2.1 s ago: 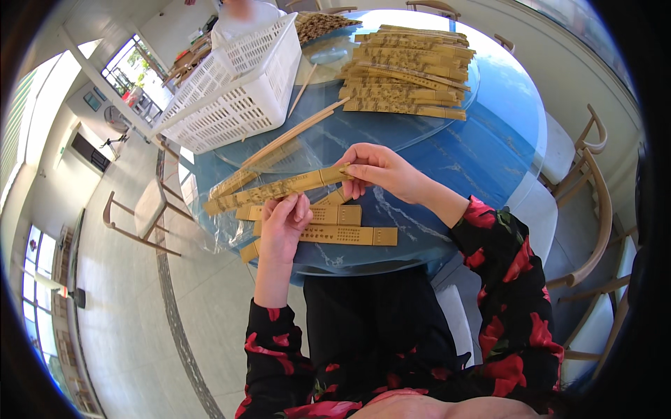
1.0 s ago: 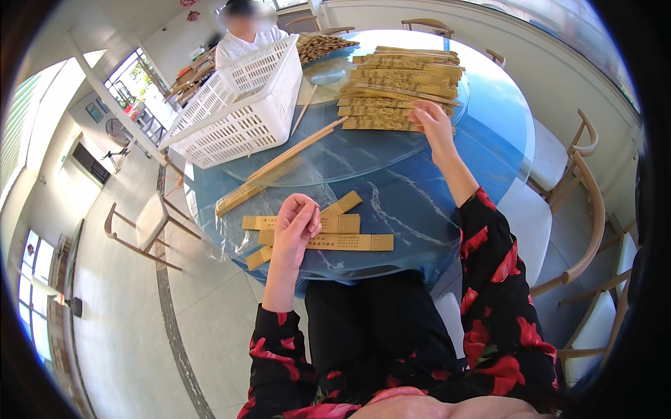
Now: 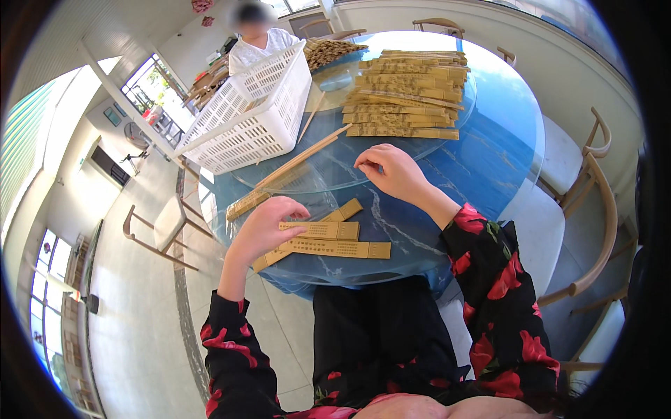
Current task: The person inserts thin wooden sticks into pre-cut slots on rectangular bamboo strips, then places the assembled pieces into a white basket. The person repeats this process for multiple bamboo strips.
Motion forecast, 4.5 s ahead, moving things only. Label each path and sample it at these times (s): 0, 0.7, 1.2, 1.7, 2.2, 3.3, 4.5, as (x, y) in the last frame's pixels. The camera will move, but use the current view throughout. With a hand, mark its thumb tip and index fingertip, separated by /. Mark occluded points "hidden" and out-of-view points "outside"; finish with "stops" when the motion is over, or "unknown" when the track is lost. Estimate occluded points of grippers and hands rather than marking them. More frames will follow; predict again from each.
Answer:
printed tan chopstick sleeve: (326, 248) (326, 248) (326, 248) (322, 249) (323, 241) (329, 202) (268, 194)
thin wooden chopstick: (299, 158) (299, 158) (299, 158) (299, 158) (299, 158) (295, 166) (321, 166)
left hand: (300, 225)/(302, 216) (315, 247)/(314, 231) (315, 258)/(313, 245) (315, 253)/(314, 241) (313, 242)/(316, 234) (334, 207)/(335, 193) (270, 192)/(271, 177)
right hand: (364, 169)/(361, 166) (350, 208)/(353, 203) (351, 210)/(355, 206) (351, 207)/(354, 203) (354, 200)/(356, 196) (308, 162)/(308, 161) (343, 168)/(344, 163)

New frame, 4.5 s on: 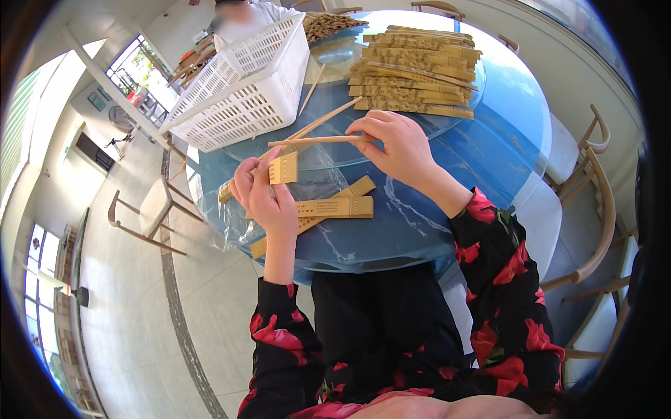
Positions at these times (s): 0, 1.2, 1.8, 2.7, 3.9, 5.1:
printed tan chopstick sleeve: (273, 171) (311, 185) (311, 173) (298, 213) (284, 204) (287, 225)
thin wooden chopstick: (335, 139) (325, 166) (342, 161) (334, 168) (381, 154) (380, 169)
left hand: (271, 168)/(273, 153) (328, 184)/(328, 186) (342, 189)/(336, 168) (341, 197)/(336, 177) (321, 186)/(315, 172) (322, 187)/(319, 186)
right hand: (355, 144)/(356, 138) (345, 184)/(345, 188) (353, 174)/(355, 175) (347, 182)/(351, 179) (398, 151)/(390, 153) (383, 168)/(385, 166)

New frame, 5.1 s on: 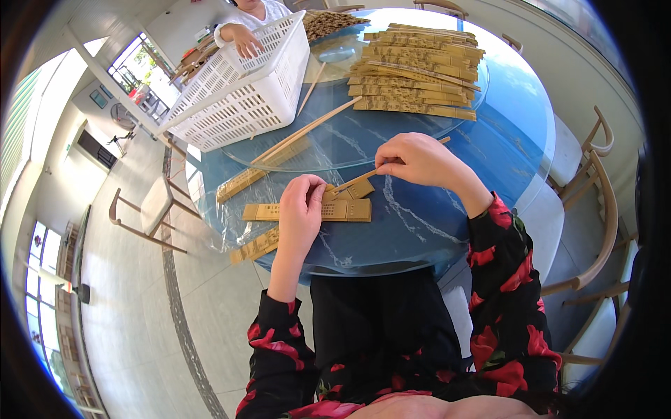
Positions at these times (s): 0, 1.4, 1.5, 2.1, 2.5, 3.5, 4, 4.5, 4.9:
printed tan chopstick sleeve: (285, 225) (293, 214) (293, 214) (303, 197) (304, 201) (301, 200) (288, 202) (283, 203) (283, 205)
thin wooden chopstick: (379, 171) (340, 194) (340, 194) hidden hidden hidden hidden hidden hidden
thin wooden chopstick: (302, 132) (302, 132) (302, 132) (302, 132) (302, 132) (311, 140) (375, 136) (395, 121) (393, 131)
left hand: (321, 187)/(318, 186) (329, 189)/(327, 190) (330, 189)/(329, 190) (322, 196)/(322, 179) (321, 199)/(325, 187) (320, 197)/(323, 184) (305, 195)/(304, 181) (301, 196)/(299, 184) (301, 197)/(299, 187)
right hand: (383, 169)/(385, 167) (344, 196)/(352, 207) (343, 197)/(351, 209) (356, 178)/(360, 196) (354, 173)/(360, 187) (342, 128)/(337, 127) (399, 127)/(393, 124) (414, 119)/(407, 115) (409, 124)/(402, 123)

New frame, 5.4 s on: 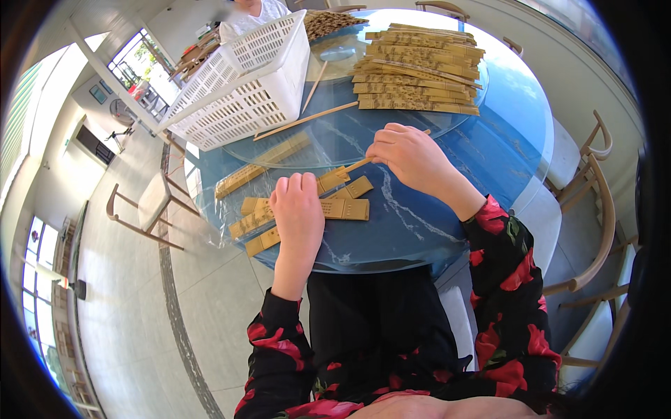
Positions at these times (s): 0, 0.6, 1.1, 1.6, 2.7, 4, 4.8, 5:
printed tan chopstick sleeve: (290, 202) (294, 201) (302, 202) (298, 203) (275, 182) (288, 185) (402, 89) (400, 86)
left hand: (309, 190)/(311, 187) (314, 189)/(315, 185) (327, 194)/(329, 181) (322, 195)/(322, 185) (264, 176)/(273, 170) (305, 180)/(313, 163) (323, 186)/(328, 170) (326, 187)/(330, 171)
right hand: (375, 160)/(375, 158) (391, 112)/(369, 111) (333, 156)/(315, 154) (345, 177)/(328, 177) (349, 190)/(335, 184) (368, 163)/(338, 150) (436, 98)/(417, 79) (429, 89)/(418, 80)

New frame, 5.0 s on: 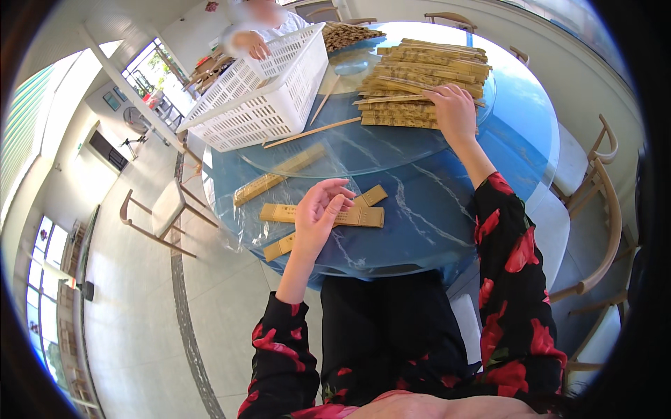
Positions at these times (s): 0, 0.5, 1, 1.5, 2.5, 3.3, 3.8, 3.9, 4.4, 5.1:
bunch of wooden chopsticks: hidden hidden hidden hidden (264, 86) (258, 91) (247, 89) (244, 90) (227, 80) (384, 111)
left hand: (340, 195)/(344, 181) (336, 198)/(339, 183) (359, 221)/(361, 204) (364, 226)/(365, 206) (273, 91)/(276, 104) (264, 104)/(264, 109) (228, 98)/(225, 99) (218, 101)/(214, 101) (209, 113)/(198, 113) (348, 155)/(341, 138)
right hand: (437, 101)/(426, 92) (411, 114)/(405, 97) (407, 114)/(402, 102) (384, 143)/(372, 124) (376, 177)/(358, 159) (376, 187)/(363, 176) (375, 176)/(363, 169) (375, 173)/(364, 167) (373, 167)/(363, 162) (368, 133)/(368, 129)

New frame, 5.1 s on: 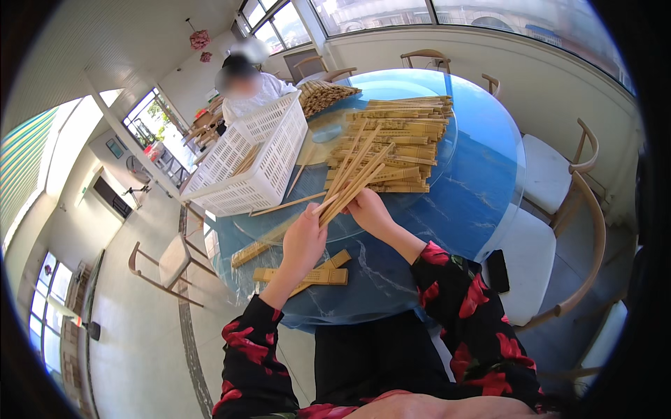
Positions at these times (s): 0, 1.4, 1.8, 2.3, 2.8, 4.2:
bunch of wooden chopsticks: (351, 180) (285, 204) (282, 208) stops
thin wooden chopstick: hidden (332, 216) (341, 226) (336, 245) (335, 254) (341, 248)
left hand: (323, 222)/(316, 208) (276, 222)/(267, 210) (317, 282)/(313, 265) (308, 273)/(307, 264) (301, 266)/(301, 259) (311, 262)/(312, 256)
right hand: (339, 201)/(340, 196) (341, 223)/(324, 210) (338, 230)/(336, 226) (331, 249)/(336, 247) (330, 276)/(333, 260) (335, 263)/(340, 253)

